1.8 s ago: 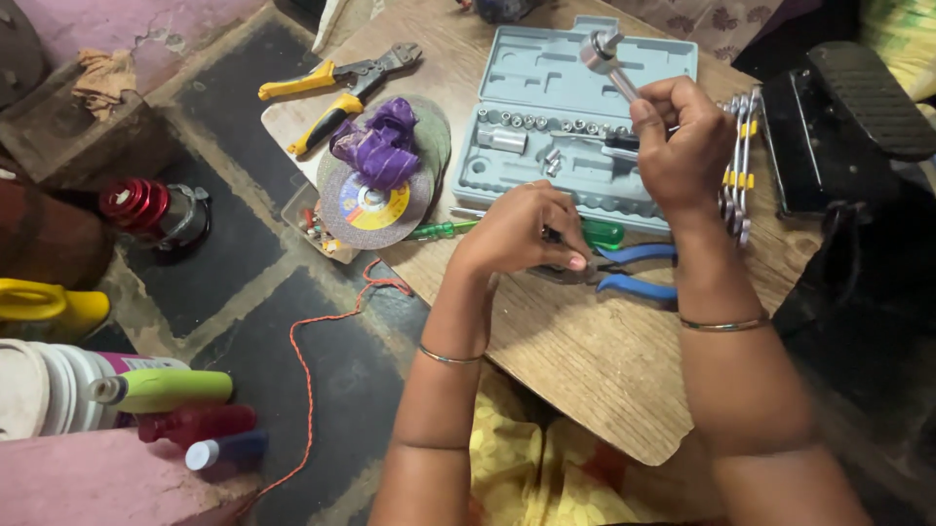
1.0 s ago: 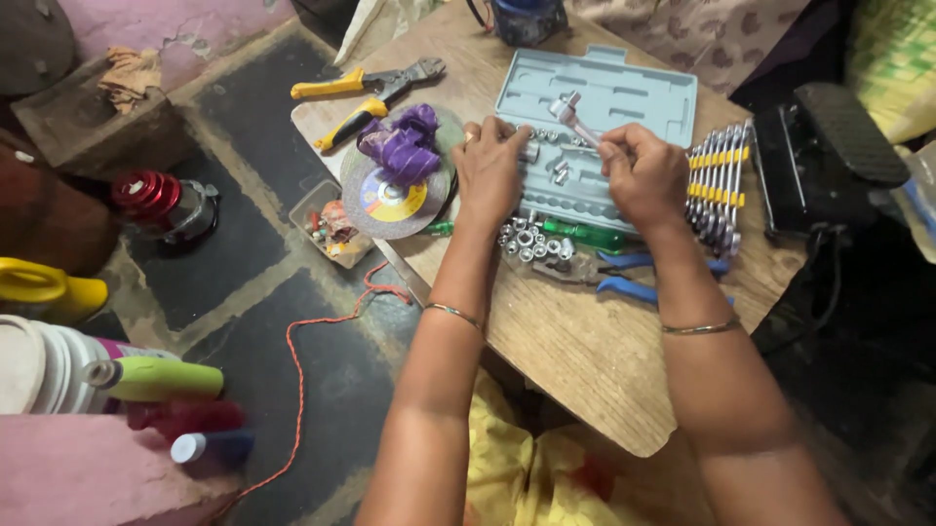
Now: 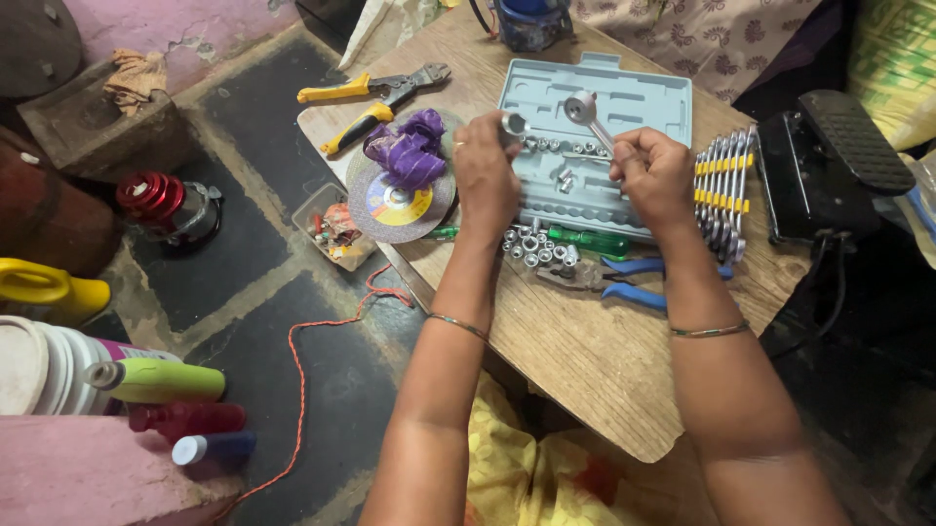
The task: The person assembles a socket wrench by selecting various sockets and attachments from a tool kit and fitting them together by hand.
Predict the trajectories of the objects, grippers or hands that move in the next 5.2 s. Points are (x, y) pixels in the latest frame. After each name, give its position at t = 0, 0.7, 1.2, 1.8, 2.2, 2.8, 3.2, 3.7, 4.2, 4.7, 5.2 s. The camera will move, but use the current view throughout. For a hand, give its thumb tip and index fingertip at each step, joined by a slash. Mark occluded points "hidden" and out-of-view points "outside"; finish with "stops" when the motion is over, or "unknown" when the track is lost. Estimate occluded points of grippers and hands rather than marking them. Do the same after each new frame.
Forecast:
chrome ratchet wrench: (600, 133) (573, 137) (559, 155) (593, 136) (595, 135) (571, 144) (568, 152) (578, 143) (572, 171) (549, 246) (532, 274)
long chrome socket: (512, 129) (508, 139) (516, 139) (528, 164) (519, 163) (522, 152) (527, 153) (488, 153) (473, 146) (487, 152) (457, 234)
left hand: (505, 146)/(505, 113) (515, 145)/(505, 118) (500, 139)/(518, 126) (512, 147)/(516, 132) (493, 144)/(514, 134) (501, 144)/(521, 130) (506, 148)/(523, 131) (447, 132)/(495, 125) (444, 134)/(482, 114) (478, 140)/(497, 125) (455, 227)/(446, 205)
right hand: (618, 144)/(611, 148) (587, 155)/(588, 149) (567, 177)/(572, 165) (609, 142)/(593, 151) (612, 139)/(594, 150) (586, 158)/(587, 146) (581, 164)/(580, 153) (597, 154)/(594, 148) (589, 185)/(587, 173) (571, 252)/(565, 237) (559, 279)/(547, 268)

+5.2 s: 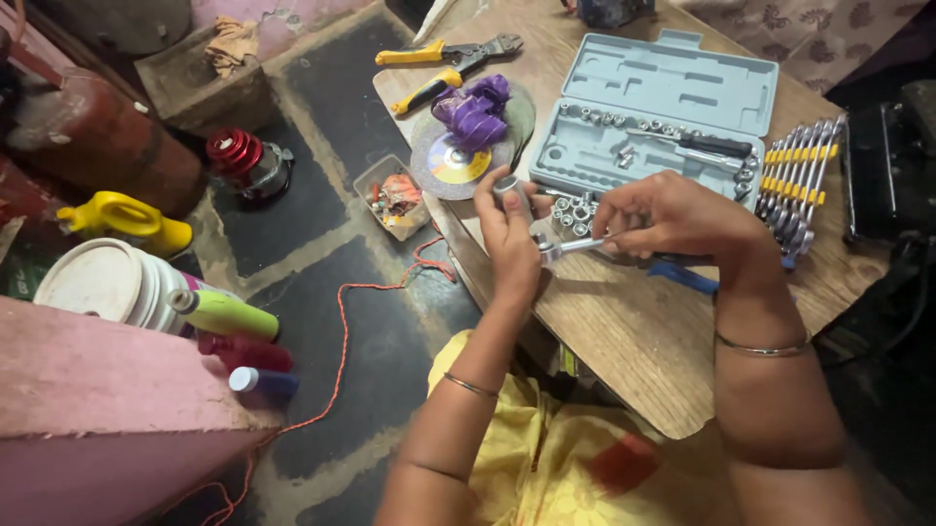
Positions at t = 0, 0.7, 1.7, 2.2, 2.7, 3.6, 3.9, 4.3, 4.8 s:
chrome ratchet wrench: (584, 244) (580, 238) (580, 245) (574, 240) (581, 235) (590, 180) stops
long chrome socket: (513, 199) (513, 205) (531, 211) (528, 213) (529, 203) (550, 198) (552, 193) (544, 205) (546, 199)
left hand: (512, 191)/(506, 170) (495, 197)/(500, 178) (512, 191)/(526, 193) (512, 186)/(521, 199) (504, 190)/(531, 186) (533, 196)/(557, 180) (538, 195)/(559, 184) (525, 189)/(547, 200) (549, 209)/(544, 178)
right hand: (610, 251)/(599, 240) (607, 247)/(589, 229) (624, 241)/(584, 236) (605, 235)/(583, 227) (604, 229)/(587, 225) (606, 181)/(596, 192) (610, 187)/(599, 179) (606, 193)/(596, 183) (605, 191)/(594, 193)

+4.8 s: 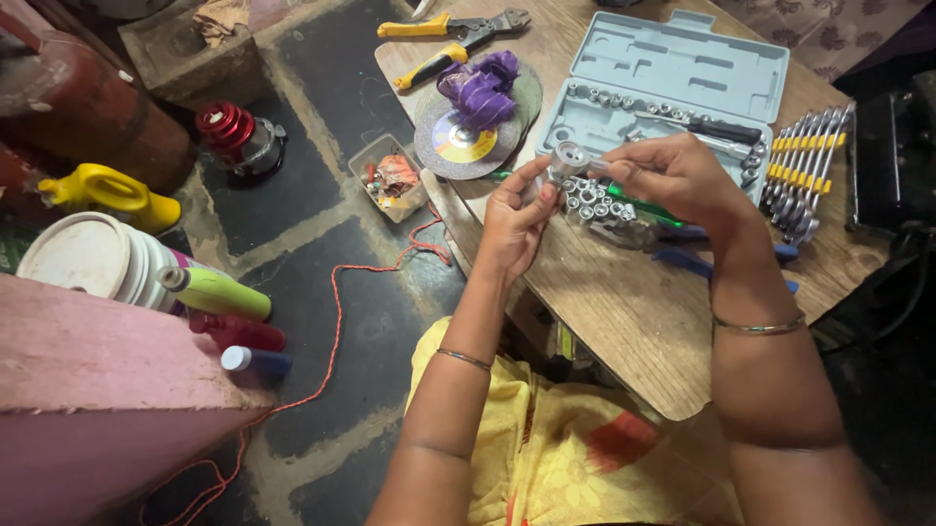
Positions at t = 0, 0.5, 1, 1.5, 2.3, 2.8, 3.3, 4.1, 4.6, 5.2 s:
chrome ratchet wrench: (595, 165) (603, 160) (588, 169) (595, 168) (587, 182) (583, 175) (570, 170) (578, 168) (581, 170) (570, 172)
long chrome socket: (550, 181) (542, 188) (537, 188) (545, 189) (543, 189) (540, 184) (535, 182) (537, 184) (542, 180) (530, 187)
left hand: (553, 191)/(548, 160) (556, 198)/(550, 164) (554, 195)/(542, 164) (523, 177)/(541, 169) (525, 178)/(539, 171) (532, 188)/(522, 161) (524, 179)/(529, 161) (519, 172)/(539, 158) (528, 177)/(546, 163) (516, 176)/(537, 168)
right hand: (612, 172)/(600, 175) (622, 164)/(604, 179) (602, 179)/(594, 172) (614, 174)/(599, 184) (603, 192)/(588, 185) (597, 185)/(581, 188) (583, 182)/(574, 186) (592, 174)/(586, 187) (589, 182)/(598, 196) (584, 186)/(576, 173)

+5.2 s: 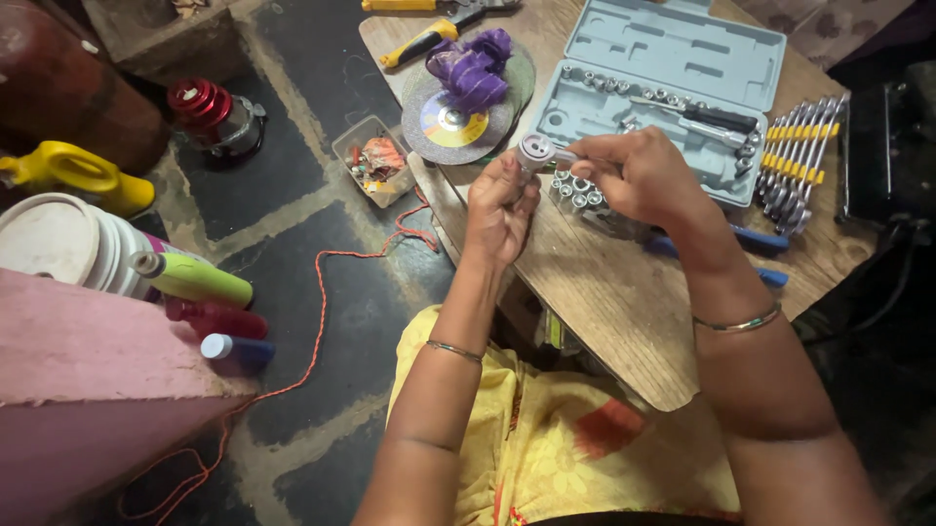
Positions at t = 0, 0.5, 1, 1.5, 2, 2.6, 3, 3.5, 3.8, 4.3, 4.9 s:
chrome ratchet wrench: (563, 155) (572, 155) (561, 177) (567, 180) (582, 169) (584, 153) (575, 157) (601, 141) (613, 138) (621, 133) (609, 141)
long chrome socket: (522, 169) (543, 171) (529, 181) (533, 182) (547, 182) stops
left hand: (508, 158)/(529, 150) (530, 164)/(549, 147) (533, 167)/(542, 132) (536, 168)/(543, 136) (542, 173)/(551, 141) (522, 158)/(548, 147) (505, 150)/(550, 154) (513, 151)/(547, 165) stops
right hand: (577, 169)/(569, 155) (585, 138)/(566, 130) (569, 175)/(555, 156) (577, 185)/(557, 163) (590, 192)/(565, 143) (583, 171)/(567, 132) (572, 174)/(564, 143) (608, 117)/(579, 137) (622, 106)/(586, 121) (669, 86)/(596, 125) (610, 140)/(591, 135)

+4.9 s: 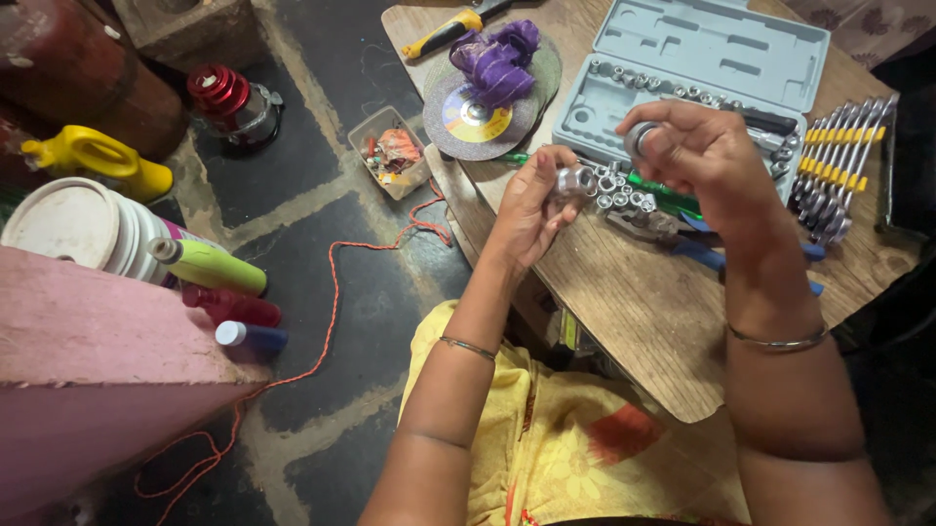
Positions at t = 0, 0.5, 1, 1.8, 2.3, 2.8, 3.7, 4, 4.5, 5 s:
chrome ratchet wrench: (643, 142) (608, 155) (608, 171) (607, 163) (599, 164) (592, 165) (594, 155) (600, 148) (610, 142) (620, 143)
long chrome socket: (575, 181) (554, 175) (554, 189) (573, 179) (568, 177) (566, 180) (566, 179) (566, 177) (583, 169) (577, 178)
left hand: (539, 154)/(569, 163) (529, 163)/(551, 152) (527, 161)/(551, 158) (554, 174)/(564, 161) (558, 168)/(560, 152) (552, 160)/(564, 158) (542, 149)/(566, 156) (541, 158)/(572, 152) (572, 164)/(596, 155) (598, 189)/(585, 166)
right hand: (647, 141)/(624, 134) (609, 167)/(593, 130) (598, 198)/(612, 183) (595, 187)/(594, 146) (588, 184)/(587, 154) (591, 185)/(577, 153) (585, 174)/(576, 137) (594, 165)/(589, 130) (610, 149)/(606, 118) (606, 161)/(609, 116)

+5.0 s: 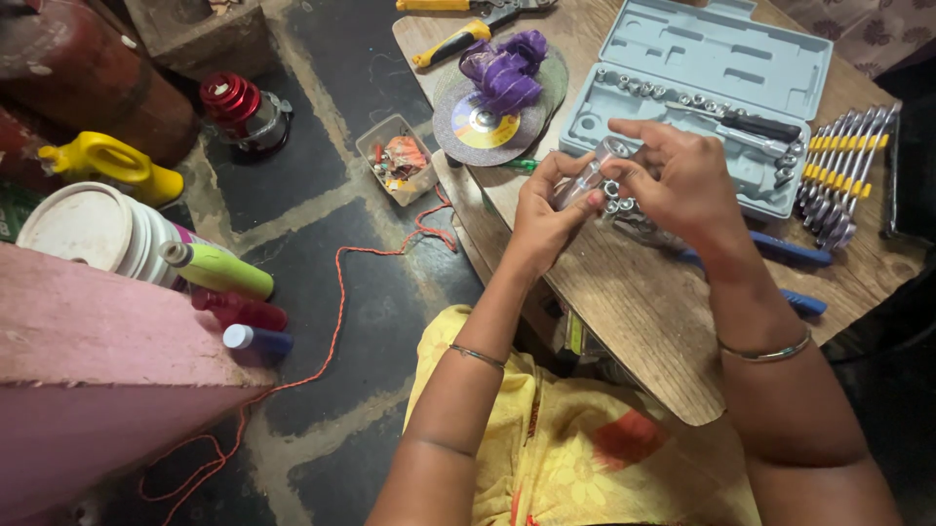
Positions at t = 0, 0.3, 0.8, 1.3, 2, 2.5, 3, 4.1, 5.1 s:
chrome ratchet wrench: (622, 149) (620, 153) (612, 166) (621, 155) (627, 156) (635, 178) (617, 163) (596, 174) (615, 251)
long chrome socket: (581, 184) (581, 194) (577, 186) (583, 184) (594, 186) (587, 204) (584, 194) (541, 177) (548, 167)
left hand: (601, 194)/(588, 173) (566, 172)/(601, 162) (585, 194)/(586, 165) (600, 201)/(585, 159) (601, 196)/(598, 179) (573, 184)/(601, 191) (607, 212)/(582, 184) (550, 190)/(551, 151) (549, 192)/(543, 148)
right hand: (608, 167)/(611, 124) (603, 173)/(617, 114) (592, 189)/(614, 132) (606, 178)/(624, 144) (616, 172)/(619, 142) (619, 188)/(603, 165) (604, 183)/(610, 146) (578, 191)/(586, 156) (708, 108)/(715, 90)

